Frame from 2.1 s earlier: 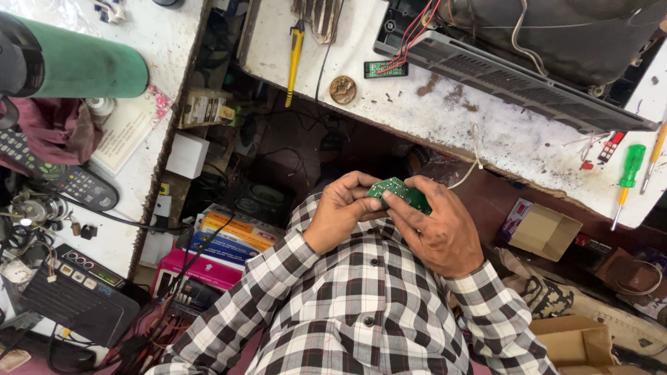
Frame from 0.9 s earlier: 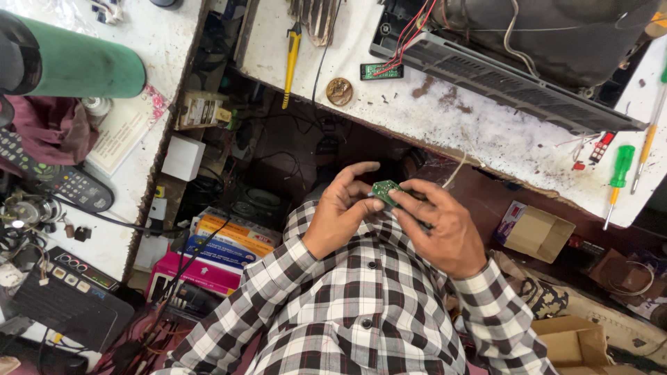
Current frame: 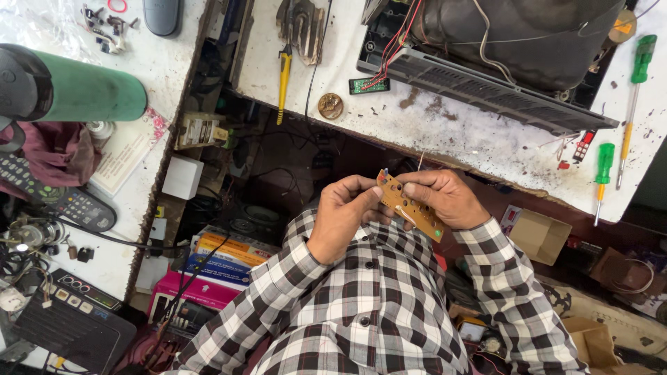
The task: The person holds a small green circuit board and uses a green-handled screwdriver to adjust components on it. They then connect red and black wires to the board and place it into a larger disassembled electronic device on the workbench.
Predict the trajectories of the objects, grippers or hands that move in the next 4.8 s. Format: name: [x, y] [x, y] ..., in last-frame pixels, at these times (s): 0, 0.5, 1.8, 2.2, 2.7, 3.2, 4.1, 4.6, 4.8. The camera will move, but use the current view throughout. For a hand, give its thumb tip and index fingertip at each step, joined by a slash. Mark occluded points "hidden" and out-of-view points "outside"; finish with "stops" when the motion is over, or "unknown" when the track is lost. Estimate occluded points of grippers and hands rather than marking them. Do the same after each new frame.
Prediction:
long green circuit board with brown back: [411, 206] [410, 206] [386, 201] [383, 204] outside [456, 139] [470, 137] [480, 136] [480, 136]
small green circuit board with red wires: [369, 85] [369, 85] [369, 85] [369, 85] [369, 85] [369, 85] [369, 85] [436, 123] [472, 143]
left hand: [376, 187]/[387, 188] [374, 188]/[383, 191] [362, 205]/[369, 183] [358, 203]/[365, 181] [421, 188]/[429, 172] [405, 162]/[407, 154] [395, 17]/[386, 20] [458, 80]/[455, 43] [477, 88]/[479, 48]
right hand: [409, 187]/[391, 185] [409, 189]/[391, 185] [380, 226]/[376, 194] [384, 231]/[396, 184] [635, 255]/outside [444, 153]/[472, 126] [476, 47]/[476, 37] outside outside

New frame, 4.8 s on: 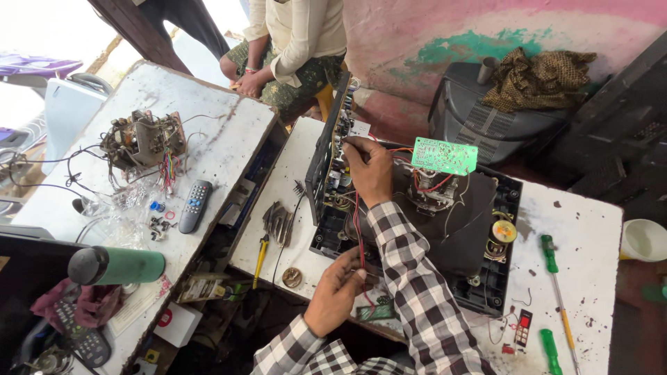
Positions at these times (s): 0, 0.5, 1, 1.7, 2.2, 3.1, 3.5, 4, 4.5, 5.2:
small green circuit board with red wires: [373, 311] [338, 271] [338, 271] [355, 283] [361, 293] [349, 295] [358, 292] [357, 299] [340, 300] [338, 301]
small black plastic cover: [318, 261] [318, 261] [318, 261] [359, 284] [365, 293] [344, 295] [350, 293] [358, 301] [343, 302] [342, 302]
short green-handled screwdriver: [553, 365] [553, 365] [553, 365] [553, 365] [553, 365] [553, 365] [553, 365] [571, 357] [369, 311] [363, 290]
left hand: [364, 271]/[367, 244] [317, 190]/[304, 164] [304, 222]/[297, 207] [349, 291]/[344, 266] [356, 298]/[361, 275] [338, 290]/[352, 277] [344, 285]/[359, 272] [347, 284]/[363, 286] [332, 290]/[344, 275] [330, 290]/[343, 274]
right hand: [344, 145]/[344, 140] [348, 150]/[347, 144] [362, 210]/[368, 203] [357, 253]/[356, 254] [412, 252]/[401, 254] [557, 353]/[560, 353] [591, 365]/[593, 362] [554, 357]/[584, 351] [375, 322]/[397, 309] [364, 296]/[388, 285]

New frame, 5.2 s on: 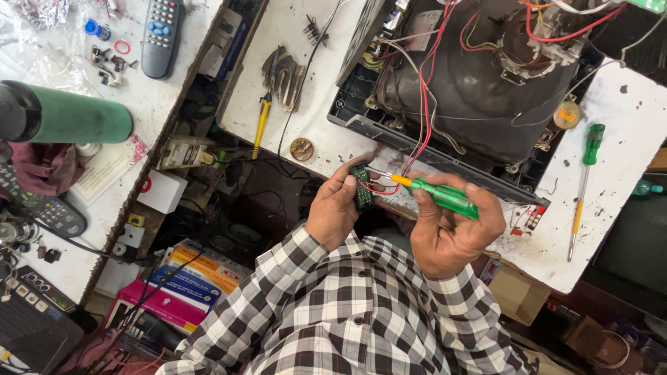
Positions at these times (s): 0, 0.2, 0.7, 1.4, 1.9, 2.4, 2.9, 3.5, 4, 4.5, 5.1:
small green circuit board with red wires: [363, 189] [360, 187] [355, 189] [372, 189] [370, 186] [384, 199] [382, 197] [379, 192] [366, 189] [369, 191] [403, 192]
small black plastic cover: [363, 189] [360, 187] [355, 189] [372, 189] [370, 186] [384, 199] [382, 197] [379, 192] [366, 189] [369, 191] [403, 192]
short green-handled screwdriver: [420, 186] [419, 184] [417, 184] [430, 170] [437, 172] [434, 175] [435, 174] [452, 181] [569, 252] [589, 278] [609, 270]
left hand: [353, 175]/[369, 156] [352, 174]/[368, 156] [351, 174]/[366, 160] [364, 174]/[378, 157] [361, 171]/[375, 152] [377, 184]/[387, 167] [373, 183]/[385, 166] [370, 178]/[383, 162] [356, 173]/[368, 162] [362, 171]/[379, 166] [390, 179]/[403, 166]
right hand: [417, 193]/[468, 187] [416, 189]/[467, 183] [433, 205]/[438, 185] [449, 179]/[466, 140] [403, 166]/[423, 143] [408, 172]/[408, 163] [409, 174]/[416, 160] [413, 173]/[420, 158] [528, 234]/[536, 229] [553, 250]/[569, 254] [554, 253]/[568, 251]

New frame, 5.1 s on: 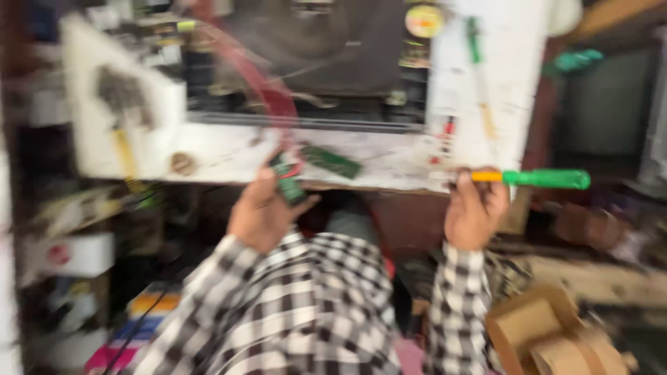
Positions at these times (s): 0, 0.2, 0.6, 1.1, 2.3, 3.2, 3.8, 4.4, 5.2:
small black plastic cover: [289, 180] [275, 185] [262, 188] [266, 191] [259, 186] [257, 185] [261, 183] [291, 181] [288, 183]
short green-handled screwdriver: [513, 177] [405, 197] [320, 209] [300, 233] [301, 207] [306, 213] [333, 200] [362, 198] [474, 175]
left hand: [262, 175]/[284, 151] [260, 171]/[286, 157] [260, 176]/[285, 162] [265, 170]/[290, 174] [261, 166]/[281, 165] [258, 163]/[278, 160] [258, 163]/[279, 159] [290, 160]/[302, 160] [271, 173]/[281, 169]
right hand: [465, 179]/[477, 171] [371, 203]/[376, 193] [303, 202]/[305, 198] [290, 214]/[286, 214] [295, 194]/[299, 181] [292, 202]/[303, 177] [319, 190]/[339, 159] [349, 188]/[344, 179] [459, 180]/[463, 171]

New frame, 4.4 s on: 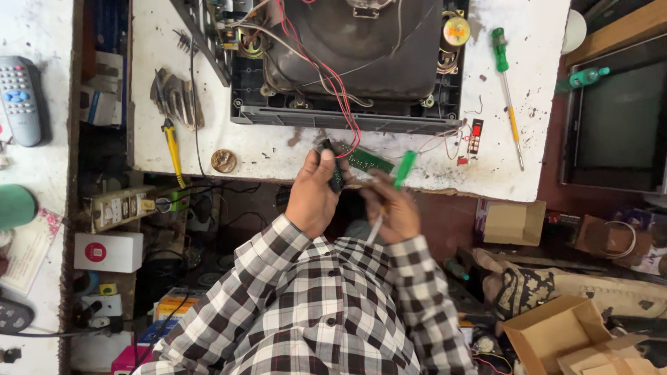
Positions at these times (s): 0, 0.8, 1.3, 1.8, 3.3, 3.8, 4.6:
small green circuit board with red wires: [332, 169] [317, 172] [313, 177] [316, 178] [343, 160] [369, 148] [315, 177]
small black plastic cover: [331, 167] [325, 170] [322, 174] [316, 176] [439, 197] [502, 161] [502, 161]
short green-handled screwdriver: [394, 189] [500, 172] [534, 160] [512, 144] [521, 138] stops
left hand: [325, 152]/[335, 153] [307, 164]/[315, 161] [302, 164]/[306, 149] [308, 179]/[307, 151] [438, 196]/[434, 188] [455, 185]/[455, 174] [302, 169]/[312, 162]
right hand: [378, 182]/[373, 174] [484, 179]/[488, 171] [512, 156]/[519, 155] [503, 141]/[514, 138] [333, 162]/[340, 149] [360, 150]/[350, 145] [329, 182]/[327, 166]

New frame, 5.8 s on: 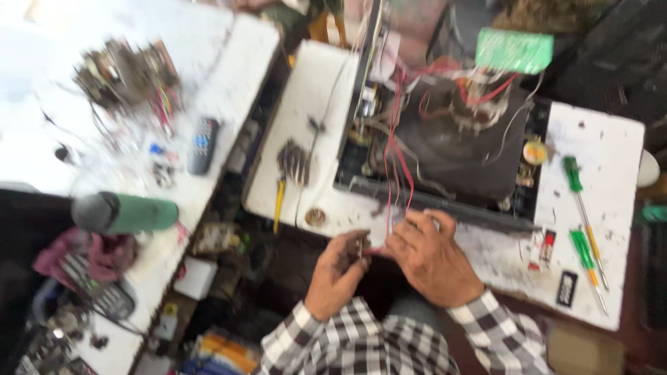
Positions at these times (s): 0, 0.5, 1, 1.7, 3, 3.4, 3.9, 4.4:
small green circuit board with red wires: [362, 250] [375, 229] [381, 215] [371, 209] [367, 194] [371, 205] [322, 214] [303, 250]
left hand: [365, 261]/[365, 229] [379, 234]/[375, 207] [387, 216]/[371, 192] [378, 227]/[366, 187] [372, 211]/[366, 175] [368, 213]/[371, 181] [321, 226]/[323, 190] [305, 267]/[299, 234]
right hand: [392, 251]/[389, 237] [413, 225]/[419, 213] [429, 204]/[427, 193] [385, 203]/[383, 199] [383, 198]/[384, 190] [392, 201]/[389, 191] [368, 225]/[373, 206] [366, 201]/[359, 196]

